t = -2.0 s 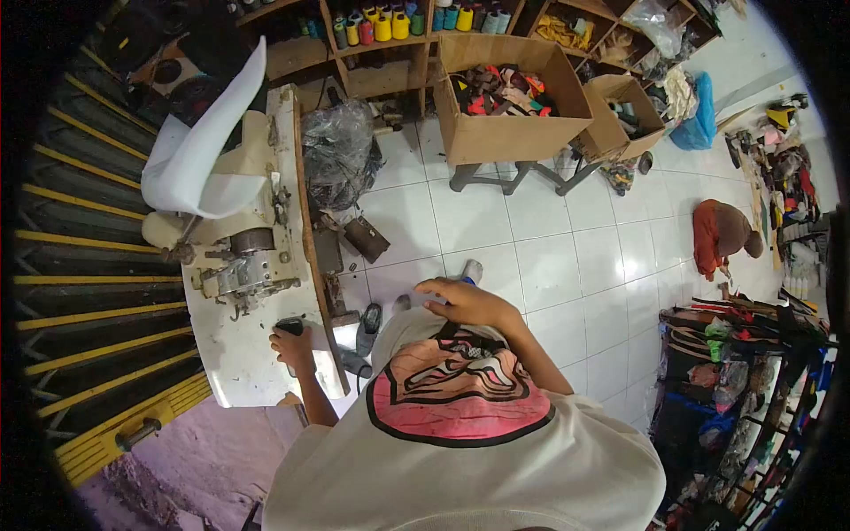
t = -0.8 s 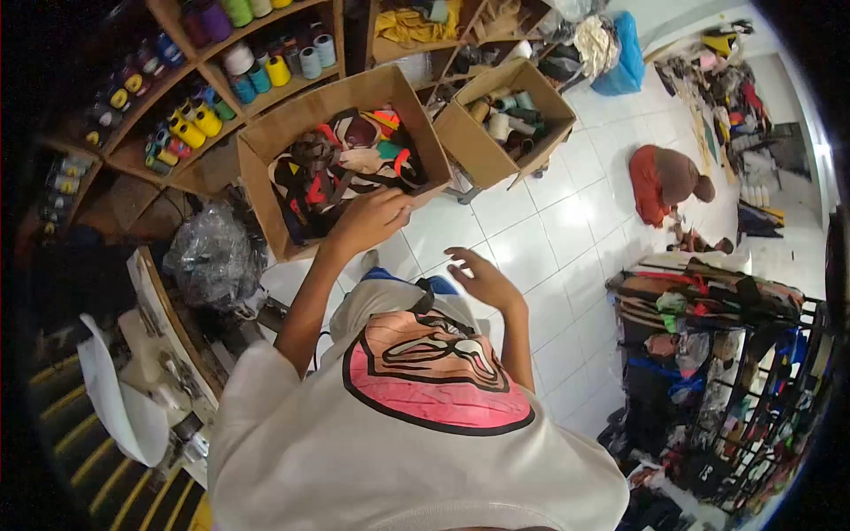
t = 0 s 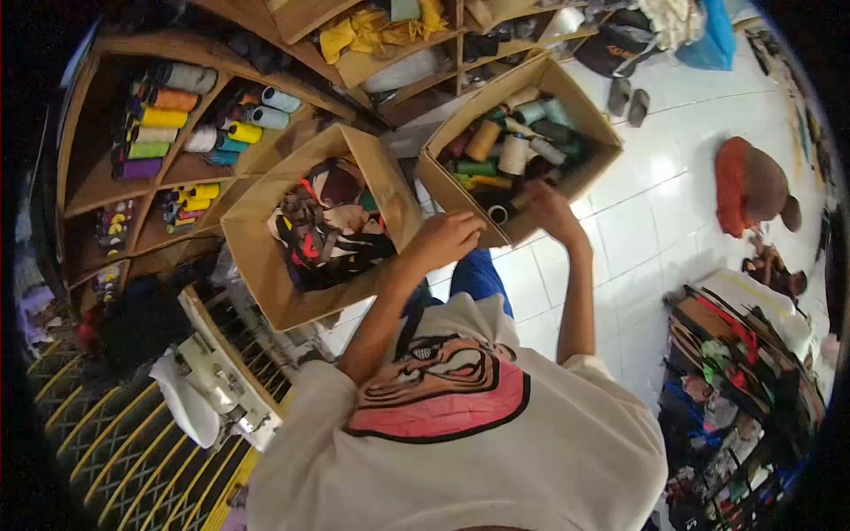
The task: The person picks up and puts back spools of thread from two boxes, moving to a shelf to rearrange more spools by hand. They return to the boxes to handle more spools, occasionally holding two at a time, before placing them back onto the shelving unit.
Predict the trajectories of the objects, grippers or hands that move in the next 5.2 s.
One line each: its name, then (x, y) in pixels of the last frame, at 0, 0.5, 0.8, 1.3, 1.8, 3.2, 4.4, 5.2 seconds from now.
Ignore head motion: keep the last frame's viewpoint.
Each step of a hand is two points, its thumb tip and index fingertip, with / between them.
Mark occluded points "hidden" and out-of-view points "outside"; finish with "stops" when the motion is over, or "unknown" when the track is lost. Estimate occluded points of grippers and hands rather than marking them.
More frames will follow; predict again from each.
navy thread spool: hidden hidden hidden hidden (507, 172) (397, 254) (266, 440) (211, 409)
bright green thread spool: (475, 169) hidden hidden hidden hidden (478, 178) (283, 378) (223, 377)
left hand: (476, 236)/(480, 225) (500, 200)/(502, 192) (506, 196)/(506, 190) (500, 197)/(499, 190) (509, 174)/(501, 140) (393, 239)/(397, 228) (259, 441)/(251, 430) (209, 405)/(205, 399)
right hand: (531, 201)/(530, 191) (468, 145)/(479, 137) (500, 147)/(504, 139) (489, 135)/(499, 131) (522, 160)/(517, 152) (496, 212)/(477, 190) (268, 419)/(268, 405) (224, 391)/(215, 384)

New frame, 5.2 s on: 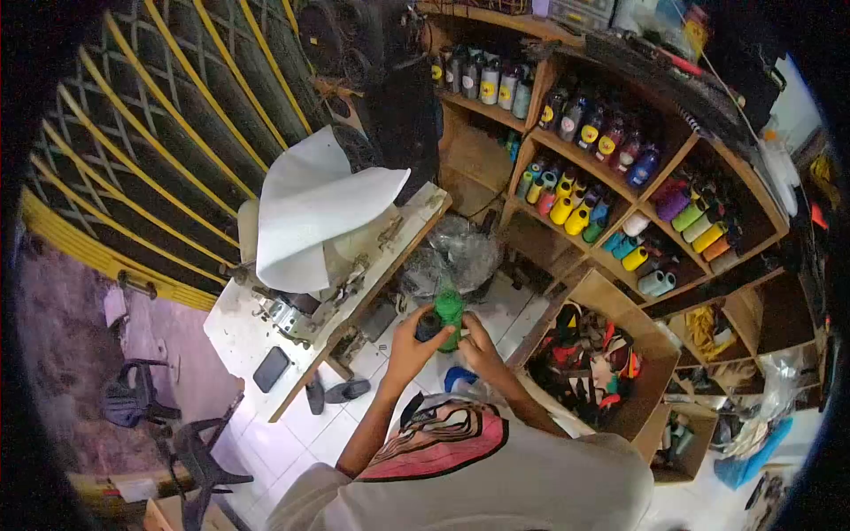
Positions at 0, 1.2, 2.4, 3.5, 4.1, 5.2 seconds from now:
navy thread spool: (428, 325) (400, 304) (503, 239) (474, 184) (461, 162) (477, 124)
bright green thread spool: (449, 319) (432, 308) (537, 231) (488, 178) (466, 152) hidden
left hand: (451, 329)/(436, 308) (419, 307)/(424, 294) (514, 237)/(509, 233) (491, 188)/(486, 181) (475, 162)/(465, 157) (481, 125)/(473, 121)
right hand: (457, 339)/(451, 315) (422, 333)/(438, 319) (525, 256)/(534, 252) (488, 197)/(495, 187) (508, 200)/(510, 190) (476, 308)/(479, 303)

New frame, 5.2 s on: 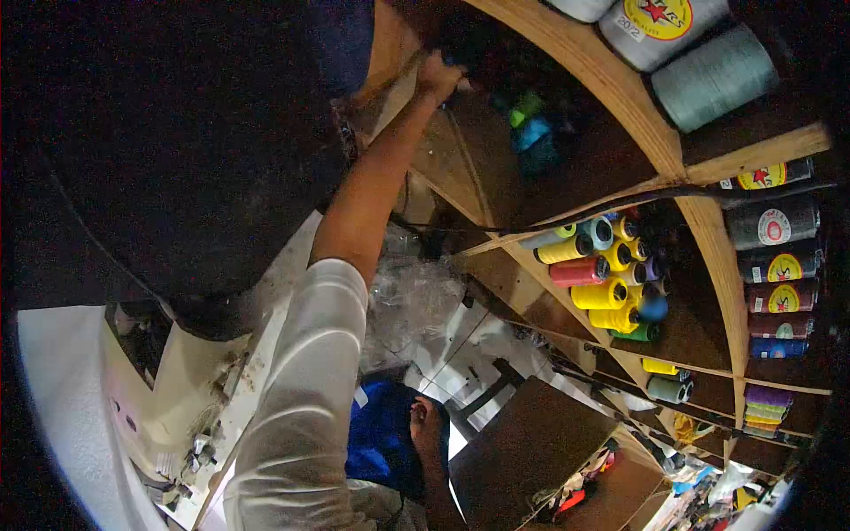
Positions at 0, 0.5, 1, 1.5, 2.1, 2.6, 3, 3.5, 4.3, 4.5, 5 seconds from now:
navy thread spool: (454, 58) (455, 62) (441, 64) (437, 55) (437, 55) hidden hidden hidden hidden hidden hidden
left hand: (464, 63)/(447, 52) (474, 71)/(458, 60) (454, 85)/(434, 67) (438, 70)/(431, 75) (439, 73)/(432, 70) (518, 354)/(523, 355) outside outside outside outside outside
right hand: (413, 408)/(418, 398) (411, 411)/(415, 402) (440, 354)/(439, 341) (446, 278)/(444, 252) (578, 376)/(567, 349) outside outside outside outside outside (618, 524)/(622, 516)

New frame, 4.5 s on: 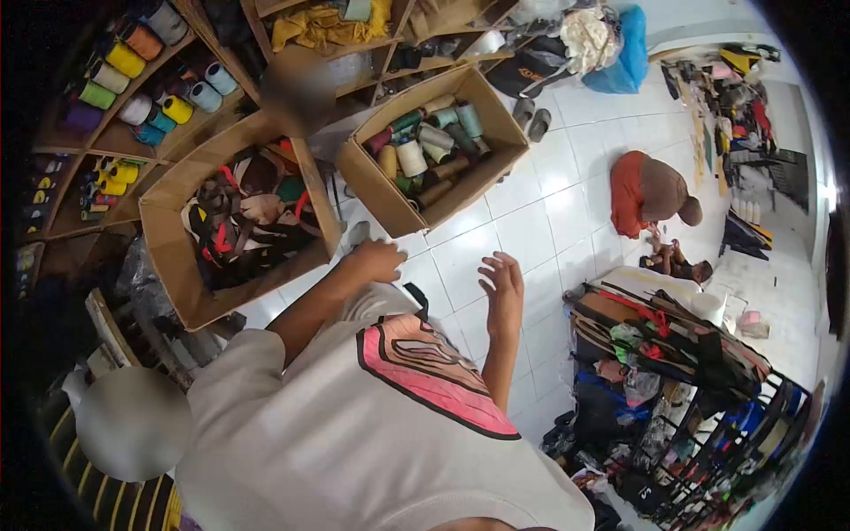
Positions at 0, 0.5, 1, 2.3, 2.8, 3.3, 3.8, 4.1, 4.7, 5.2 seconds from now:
large white thread spool: (412, 158) (412, 158) (421, 146) (483, 145) (483, 202) (414, 315) (314, 374) (223, 395) (134, 430) (106, 442)
mustard tan thread spool: (388, 162) (388, 162) (388, 162) (469, 176) (466, 256) (426, 375) (373, 430) (294, 441) (183, 457) (143, 460)
left hand: (393, 273)/(397, 259) (414, 210)/(422, 206) (435, 155)/(429, 151) (461, 193)/(457, 166) (458, 271)/(449, 231) (427, 387)/(401, 339) (386, 440)/(344, 392) (306, 456)/(262, 403) (195, 469)/(177, 411) (154, 467)/(134, 426)
right hand: (501, 262)/(495, 256) (431, 159)/(429, 147) (420, 163)/(417, 133) (499, 147)/(472, 127) (479, 205)/(485, 171) (413, 297)/(404, 286) (307, 356)/(307, 339) (211, 381)/(204, 367) (139, 422)/(102, 385) (119, 448)/(90, 411)

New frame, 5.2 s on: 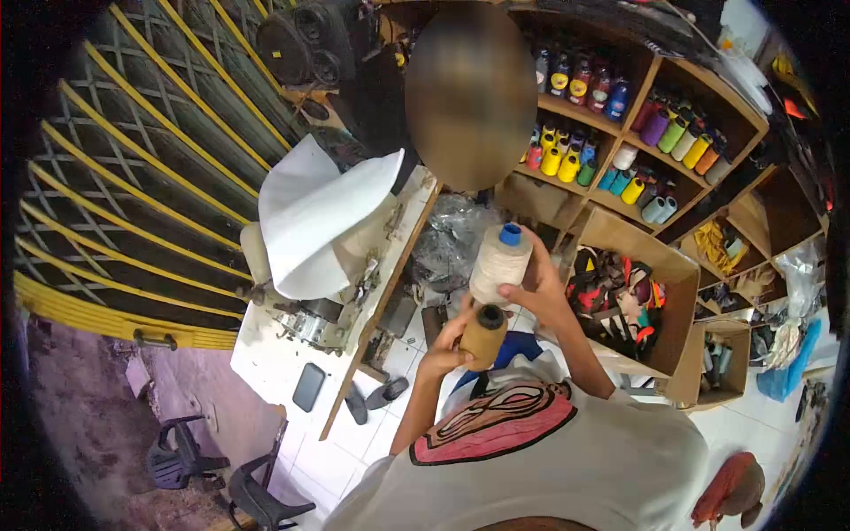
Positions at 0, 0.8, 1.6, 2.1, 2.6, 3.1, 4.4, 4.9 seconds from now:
large white thread spool: (501, 265) (447, 119) (437, 107) stops
mustard tan thread spool: (482, 337) (448, 227) (450, 227) (440, 206) (445, 171) (454, 108) hidden hidden
left hand: (471, 357)/(487, 304) (447, 229)/(443, 219) (445, 223)/(450, 223) (447, 207)/(425, 206) (449, 190)/(429, 175) (466, 229)/(459, 217) (422, 262)/(425, 247) (416, 321)/(419, 308)
right hand: (496, 292)/(513, 227) (438, 128)/(453, 115) (435, 115)/(439, 107) (456, 155)/(457, 149) (447, 182)/(449, 165) (446, 113)/(450, 107) (444, 235)/(442, 224) (486, 297)/(484, 280)

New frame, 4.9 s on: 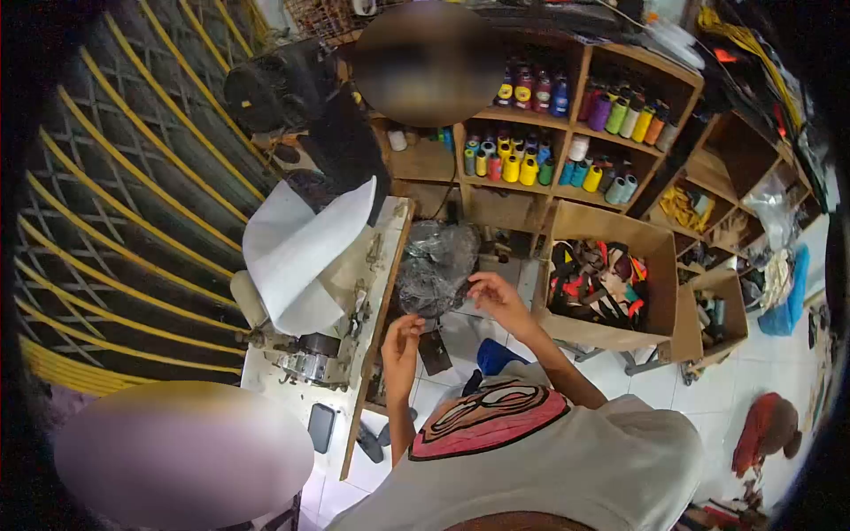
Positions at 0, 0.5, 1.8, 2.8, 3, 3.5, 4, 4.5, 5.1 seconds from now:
slim tan thread spool: hidden hidden (689, 350) (689, 350) (689, 350) (696, 343) (730, 325) (743, 311) (746, 321)
left hand: (415, 330)/(416, 318) (508, 322)/(511, 313) (713, 367)/(713, 363) (683, 355)/(679, 348) (688, 354)/(682, 344) (700, 345)/(693, 337) (733, 323)/(721, 325) (743, 307)/(741, 309) (752, 321)/(742, 322)
right hand: (475, 296)/(471, 281) (586, 321)/(587, 301) (750, 394)/(749, 390) (750, 312)/(746, 307) (752, 315)/(747, 311) (748, 314)/(744, 312) (741, 313)/(733, 315) (747, 301)/(740, 304) (749, 307)/(742, 309)

